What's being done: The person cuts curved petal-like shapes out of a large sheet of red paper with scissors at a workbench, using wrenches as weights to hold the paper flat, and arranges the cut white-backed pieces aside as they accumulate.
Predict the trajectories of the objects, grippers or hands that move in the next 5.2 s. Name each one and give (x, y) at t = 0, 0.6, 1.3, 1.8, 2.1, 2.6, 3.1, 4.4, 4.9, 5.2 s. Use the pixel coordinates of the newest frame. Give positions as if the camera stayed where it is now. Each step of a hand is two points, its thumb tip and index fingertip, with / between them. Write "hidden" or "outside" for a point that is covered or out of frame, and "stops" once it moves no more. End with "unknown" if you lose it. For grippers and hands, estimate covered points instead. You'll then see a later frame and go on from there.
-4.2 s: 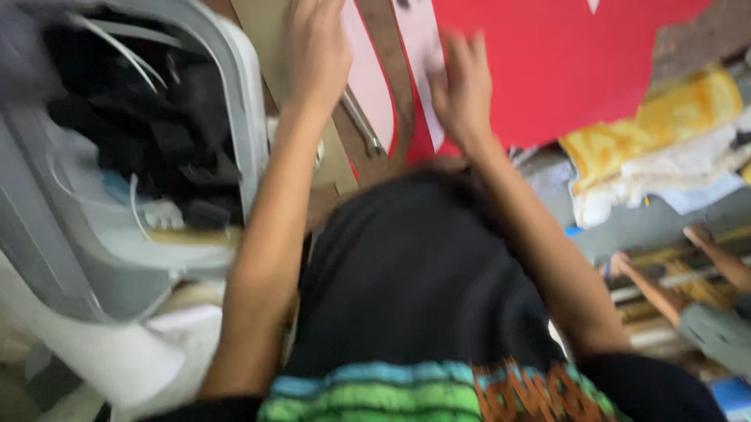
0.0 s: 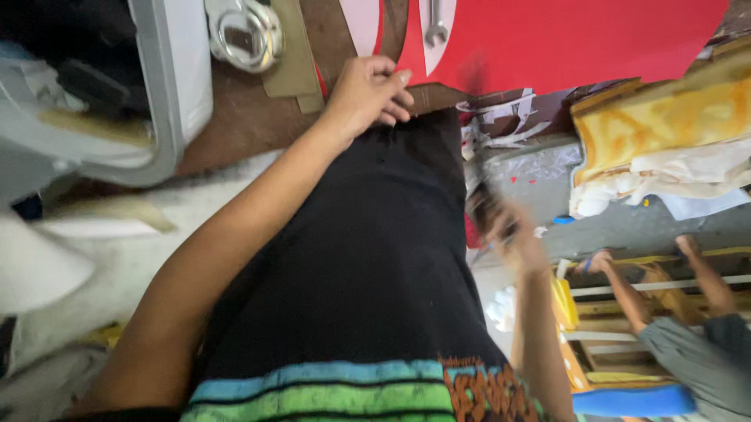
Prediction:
black tailor scissors: (479, 170) (435, 150) (436, 132) (437, 95) (434, 90) (428, 61) (428, 46) outside outside outside
large red sheet: (575, 41) (528, 69) (553, 60) (580, 31) (580, 24) (589, 3) outside outside stops
thin red offcut strip: hidden hidden hidden hidden hidden (409, 74) (404, 82) (385, 96) (354, 99) (338, 97)
left hand: (405, 73)/(404, 82) (411, 69)/(411, 77) (411, 71)/(408, 82) (409, 77)/(406, 89) (406, 82)/(404, 94) (402, 88)/(401, 100) (397, 93)/(396, 106) (377, 111)/(371, 124) (340, 108)/(329, 123) (322, 105)/(313, 123)
right hand: (511, 206)/(496, 193) (435, 203)/(427, 183) (437, 184)/(429, 167) (440, 156)/(431, 145) (438, 143)/(428, 130) (431, 120)/(421, 110) (431, 96)/(418, 88) (424, 8)/(411, 10) outside outside

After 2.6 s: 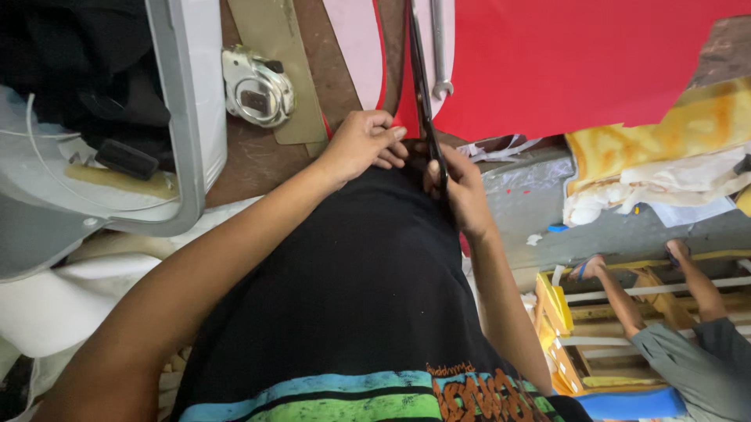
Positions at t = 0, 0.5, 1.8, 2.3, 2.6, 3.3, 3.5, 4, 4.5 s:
black tailor scissors: (425, 108) (425, 95) (418, 13) outside outside outside outside outside outside
large red sheet: (569, 64) (567, 57) outside stops
thin red offcut strip: (406, 111) (402, 119) (384, 133) (356, 141) (342, 142) (321, 145) (321, 146) (318, 151) (299, 106)
left hand: (401, 129)/(400, 138) (397, 133)/(395, 144) (378, 151)/(372, 162) (345, 155)/(335, 167) (329, 155)/(320, 170) (311, 159)/(302, 176) (309, 159)/(298, 179) (305, 166)/(296, 182) (293, 147)/(283, 110)
right hand: (429, 162)/(419, 149) (428, 142)/(416, 131) (420, 69)/(408, 66) (415, 33)/(404, 39) (410, 19)/(398, 24) outside outside outside (406, 58)/(399, 61)

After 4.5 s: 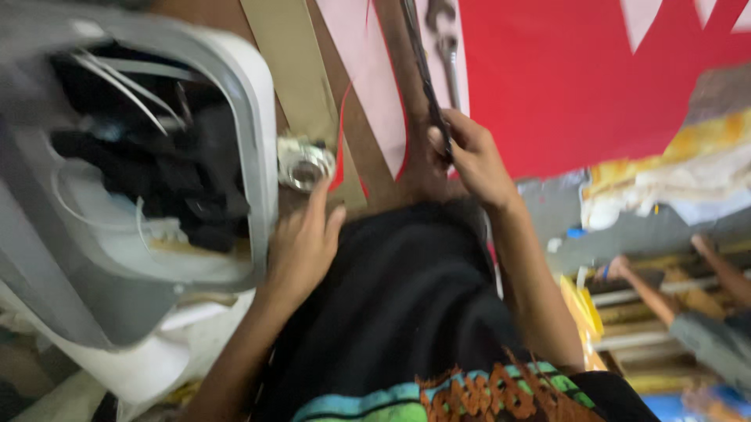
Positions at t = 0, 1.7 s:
black tailor scissors: (426, 82) (412, 241)
thin red offcut strip: (338, 170) (332, 129)
left hand: (340, 211)/(328, 179) (439, 139)/(431, 118)
right hand: (432, 132)/(425, 130) (399, 286)/(379, 272)

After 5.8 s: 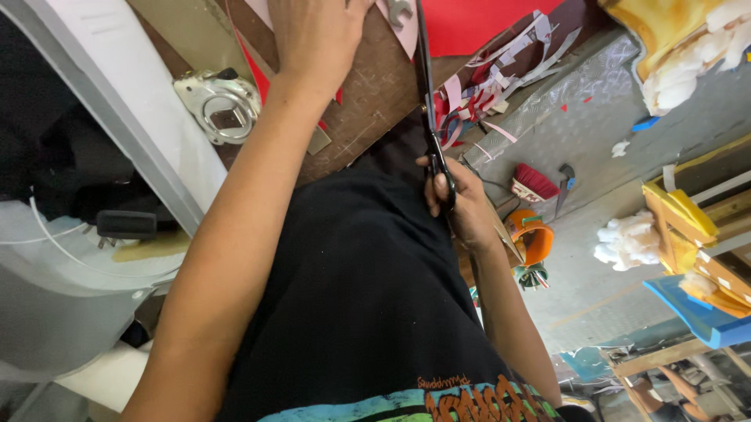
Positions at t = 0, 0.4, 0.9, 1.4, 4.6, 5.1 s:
black tailor scissors: (428, 117) (437, 108) (448, 82) (446, 52) outside outside
right hand: (437, 176)/(419, 165) (448, 160)/(431, 153) (463, 140)/(450, 130) (469, 111)/(453, 106) outside outside

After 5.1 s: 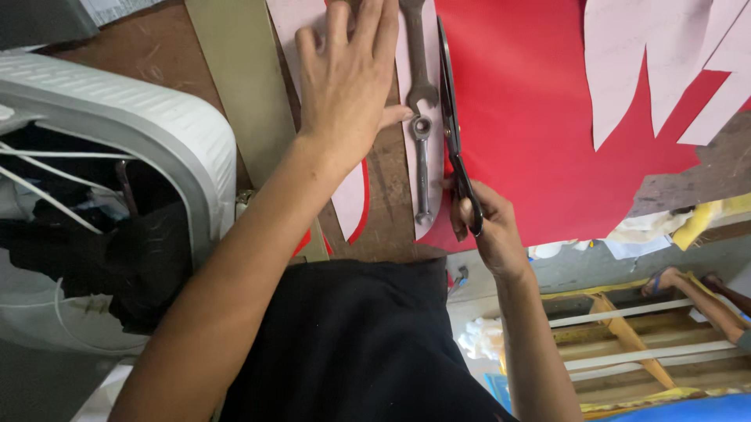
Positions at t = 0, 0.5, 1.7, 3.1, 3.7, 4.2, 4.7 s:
black tailor scissors: (453, 138) (453, 114) (474, 28) outside outside outside (421, 140)
left hand: (403, 115)/outside (405, 85)/outside (396, 95)/outside (386, 69)/outside (389, 83)/outside (373, 20)/outside outside
right hand: (464, 201)/(444, 186) (471, 185)/(450, 175) (526, 127)/(504, 110) (576, 42)/(546, 44) outside outside (421, 146)/(408, 153)

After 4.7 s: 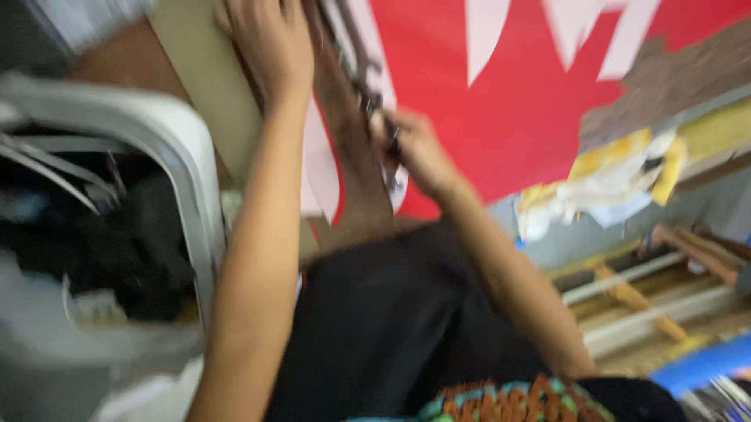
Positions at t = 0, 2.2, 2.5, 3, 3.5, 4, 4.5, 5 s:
black tailor scissors: (364, 91) (712, 58) outside outside outside stops
small silver ratchet wrench: (391, 173) (391, 173) (391, 173) (391, 173) (402, 69) (466, 95) (510, 72) (503, 118)
dark open-end wrench: (354, 41) (354, 41) (354, 41) (354, 41) (354, 41) (354, 41) (354, 41) outside
white-backed petal piece: (375, 76) (375, 76) (375, 76) (375, 76) (387, 25) (421, 1) (385, 50) (378, 52)
left hand: outside (392, 31)/outside (374, 116)/(336, 96) (464, 74)/(428, 55) (394, 89)/(381, 80) (417, 60)/(389, 47) (385, 76)/(365, 54) outside
right hand: (376, 115)/(367, 126) (600, 83)/(595, 60) (746, 4)/outside outside (433, 88)/(440, 59) (452, 66)/(477, 50) (502, 49)/(523, 32) (519, 83)/(541, 32)

